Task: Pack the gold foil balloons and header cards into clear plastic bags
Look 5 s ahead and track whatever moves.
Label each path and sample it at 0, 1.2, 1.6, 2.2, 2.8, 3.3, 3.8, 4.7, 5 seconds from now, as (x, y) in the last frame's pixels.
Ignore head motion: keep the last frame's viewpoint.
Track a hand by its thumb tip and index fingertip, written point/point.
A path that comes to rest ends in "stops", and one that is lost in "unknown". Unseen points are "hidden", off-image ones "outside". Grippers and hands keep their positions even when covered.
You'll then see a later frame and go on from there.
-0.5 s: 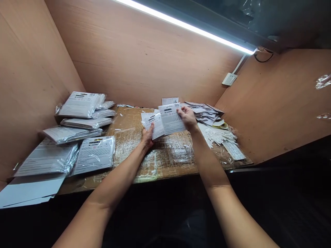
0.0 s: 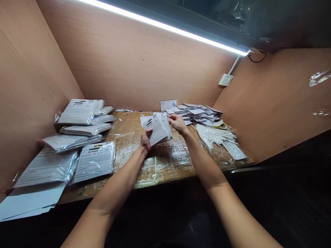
stack of white printed header cards: (158, 129) (161, 129) (157, 128) (170, 132) (175, 134) (179, 148) (172, 145) (198, 154) (198, 154)
left hand: (153, 129)/(155, 124) (154, 130)/(156, 126) (153, 127)/(155, 126) (168, 142)/(161, 127) (178, 137)/(169, 132) (172, 152)/(170, 144) (173, 150)/(168, 147) (205, 125)/(203, 127) (209, 126)/(207, 129)
right hand: (167, 117)/(169, 120) (175, 110)/(178, 109) (157, 131)/(158, 129) (171, 142)/(169, 134) (178, 142)/(176, 139) (177, 152)/(179, 142) (174, 157)/(176, 146) (197, 162)/(200, 158) (198, 163)/(204, 157)

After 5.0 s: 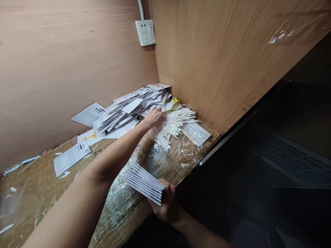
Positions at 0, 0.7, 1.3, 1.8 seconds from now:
stack of white printed header cards: (145, 184) (149, 179) (164, 217) outside
right hand: (150, 197)/(153, 185) (149, 198)/(153, 184) (167, 222)/(166, 204) outside

